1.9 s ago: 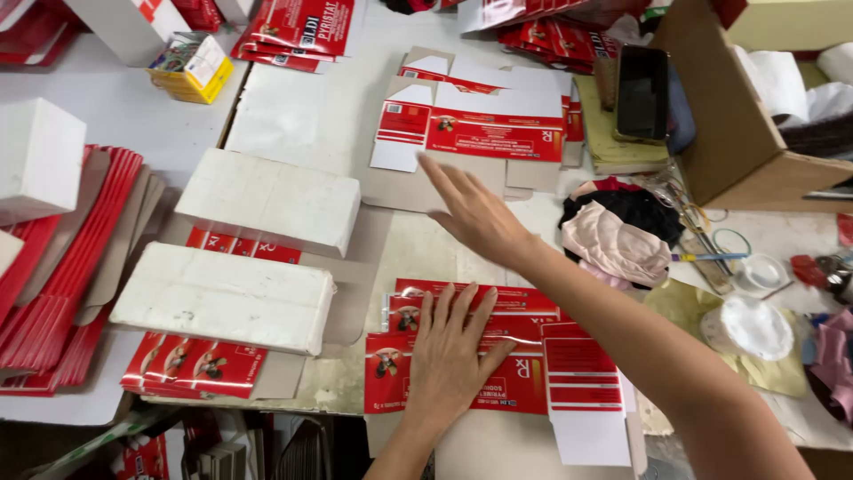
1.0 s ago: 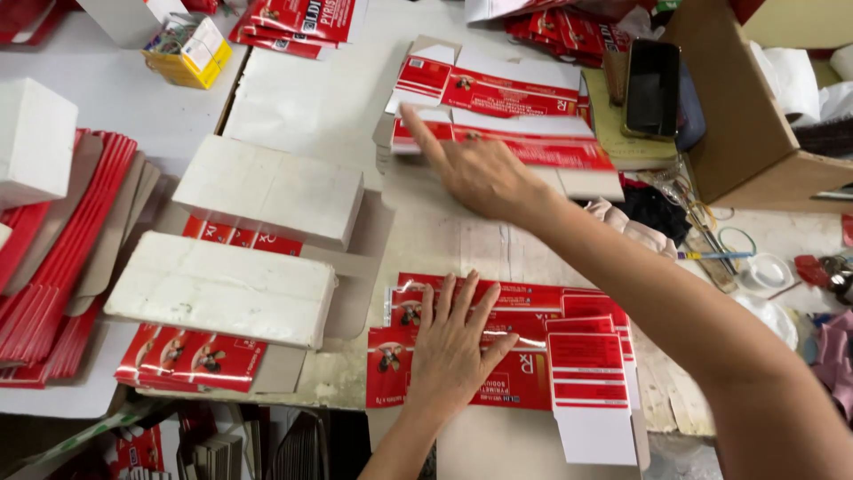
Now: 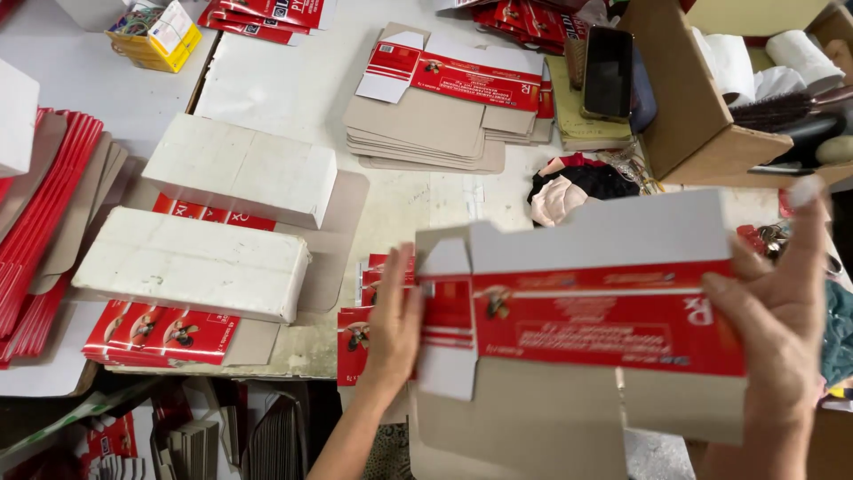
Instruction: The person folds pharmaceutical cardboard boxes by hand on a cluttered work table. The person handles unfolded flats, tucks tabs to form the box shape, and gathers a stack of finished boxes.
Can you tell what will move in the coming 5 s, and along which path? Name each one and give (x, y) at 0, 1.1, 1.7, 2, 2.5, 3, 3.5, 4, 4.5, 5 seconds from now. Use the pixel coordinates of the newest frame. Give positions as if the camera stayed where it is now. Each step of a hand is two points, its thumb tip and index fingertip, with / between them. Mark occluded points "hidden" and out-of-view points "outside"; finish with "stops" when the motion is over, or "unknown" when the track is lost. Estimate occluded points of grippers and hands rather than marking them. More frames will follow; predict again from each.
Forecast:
red and white carton flat: (566, 333) (472, 350) (477, 352) (480, 352) (492, 352) (490, 359) (486, 354) (489, 349) (479, 351) (492, 375)
left hand: (417, 285)/(400, 245) (373, 304)/(332, 262) (454, 351)/(390, 285) (459, 360)/(389, 294) (460, 361)/(393, 296) (456, 358)/(395, 296) (451, 363)/(396, 300) (454, 353)/(394, 317) (452, 358)/(389, 321) (494, 278)/(498, 235)
right hand: (727, 272)/(840, 180) (523, 323)/(573, 261) (529, 320)/(588, 257) (546, 312)/(603, 246) (707, 310)/(708, 310) (627, 291)/(622, 267) (600, 284)/(590, 269) (481, 305)/(457, 278) (472, 305)/(439, 301) (595, 321)/(682, 282)

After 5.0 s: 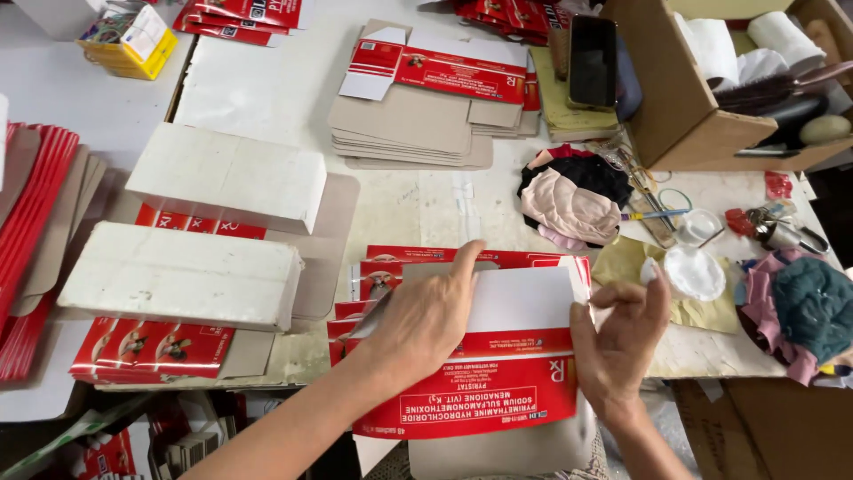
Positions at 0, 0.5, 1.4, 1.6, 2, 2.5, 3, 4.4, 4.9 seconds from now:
red and white carton flat: (480, 373) (485, 371) (461, 338) (464, 339) (362, 358) stops
red and white carton flat: (426, 88) (426, 88) (426, 88) (426, 88) (421, 81) (464, 246) (462, 341) (477, 344) (460, 340)
left hand: (477, 275)/(481, 231) (513, 382)/(486, 378) (464, 317)/(450, 267) (481, 324)/(458, 262) (480, 325)/(454, 267) (460, 363)/(435, 324) (391, 420)/(362, 380) (370, 317)/(399, 310) (367, 305)/(310, 265)
right hand: (581, 312)/(665, 270) (500, 324)/(482, 219) (528, 269)/(536, 215) (480, 192)/(492, 118) (451, 94)/(414, 46) (532, 214)/(479, 159) (577, 273)/(637, 207) (576, 292)/(584, 233) (519, 312)/(560, 251)

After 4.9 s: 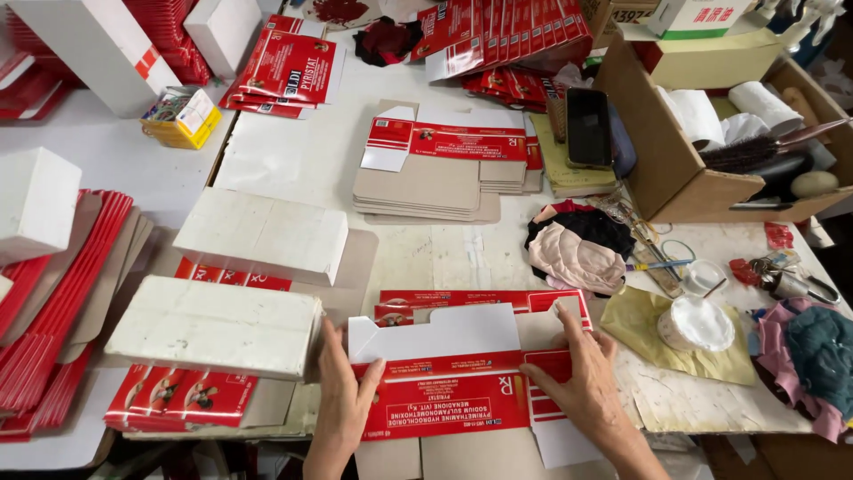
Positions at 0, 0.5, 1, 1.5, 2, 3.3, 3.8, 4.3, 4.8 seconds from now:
red and white carton flat: (469, 397) (484, 394) (483, 400) (485, 403) (486, 402) (499, 423) (496, 428) (518, 453) (474, 412)
left hand: (377, 362)/(325, 323) (452, 411)/(385, 349) (451, 410)/(393, 345) (450, 407)/(392, 349) (447, 411)/(384, 355) (489, 367)/(495, 317) (522, 444)/(493, 432) (543, 433)/(516, 419) (452, 366)/(435, 344)
right hand: (527, 369)/(562, 307) (536, 367)/(582, 296) (537, 364)/(575, 305) (611, 335)/(601, 313) (604, 334)/(579, 324) (598, 375)/(669, 323) (542, 439)/(526, 336) (519, 395)/(476, 306) (538, 354)/(540, 304)

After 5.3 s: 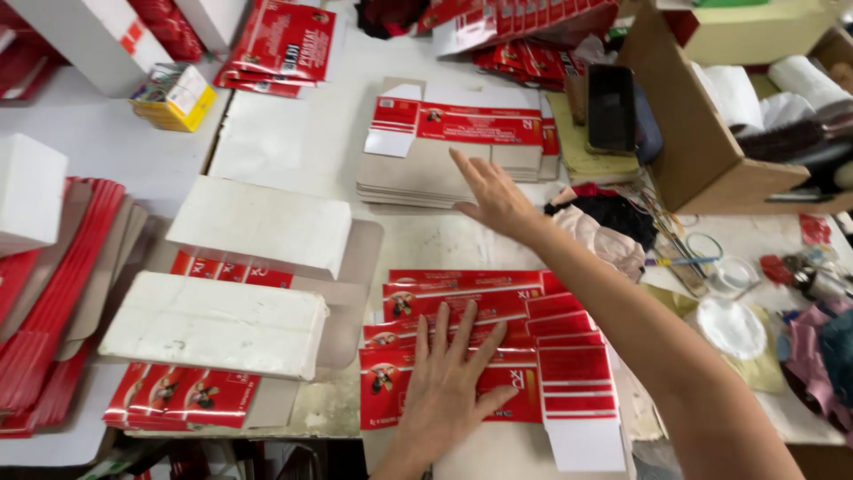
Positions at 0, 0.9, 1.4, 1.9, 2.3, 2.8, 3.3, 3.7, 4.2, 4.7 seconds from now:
red and white carton flat: (450, 136) (499, 369) (500, 367) (545, 387) (545, 388) (495, 404) (481, 398) (490, 398) stops
left hand: (515, 389)/(497, 319) (464, 392)/(447, 354) (425, 343)/(399, 296) (468, 375)/(425, 322) (432, 348)/(396, 300) (394, 349)/(412, 326) (392, 354)/(386, 319) (441, 390)/(396, 340) (454, 409)/(392, 342) (455, 411)/(393, 345)
right hand: (455, 208)/(454, 146) (527, 426)/(499, 359) (510, 383)/(539, 316) (677, 344)/(719, 256) (699, 331)/(701, 276) (595, 341)/(597, 288) (544, 367)/(590, 308) (542, 368)/(588, 310) (706, 354)/(702, 319) (647, 337)/(635, 316)

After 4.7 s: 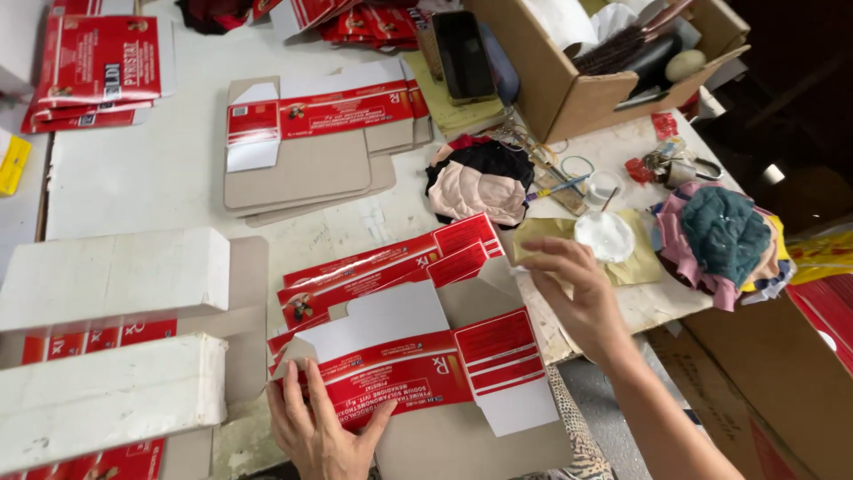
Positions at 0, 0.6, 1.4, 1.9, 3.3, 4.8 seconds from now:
red and white carton flat: (424, 380) (418, 374) (416, 398) (427, 418) (419, 381) hidden
stack of folded red cartons: (386, 269) (386, 269) (386, 269) (386, 269) (404, 328) (434, 299)
left hand: (392, 403)/(308, 362) (394, 401)/(313, 376) (406, 409)/(341, 389) (401, 338)/(394, 307) (431, 380)/(370, 306) (377, 376)/(339, 365)
right hand: (538, 276)/(522, 261) (535, 275)/(529, 273) (457, 340)/(451, 294) (480, 376)/(489, 289) (404, 294)/(389, 236) (337, 346)/(296, 265)

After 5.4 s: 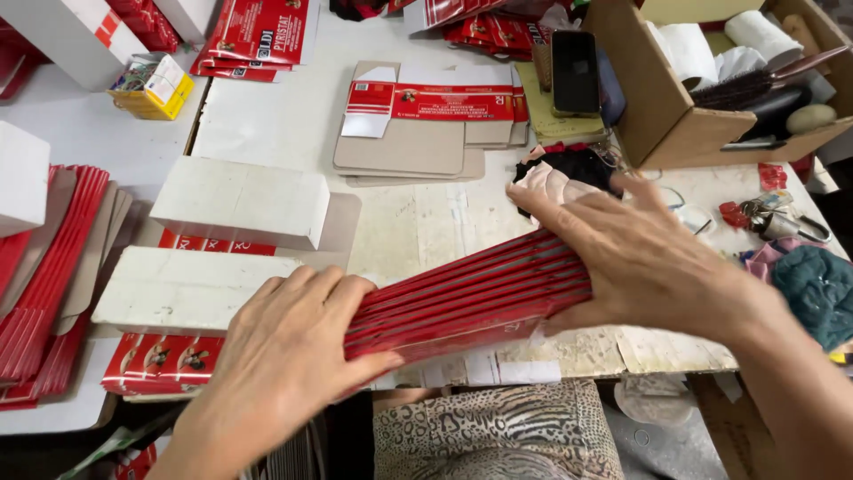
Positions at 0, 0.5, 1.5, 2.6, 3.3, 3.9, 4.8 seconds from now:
stack of folded red cartons: (467, 300) (444, 290) (421, 315) (419, 265) (415, 251) (399, 250) (407, 257)
pink and black cloth bundle: (566, 180) (566, 180) (566, 180) (580, 181) (407, 228) (437, 228) (472, 193)
left hand: (389, 357)/(355, 299) (366, 362)/(263, 255) (320, 367)/(296, 344) (359, 364)/(279, 324) (395, 359)/(315, 325) (381, 346)/(302, 320) (401, 355)/(309, 319)
right hand: (548, 331)/(519, 176) (556, 311)/(551, 184) (555, 316)/(522, 191) (549, 195)/(543, 156) (407, 323)/(325, 262) (388, 320)/(358, 273) (445, 249)/(433, 224)

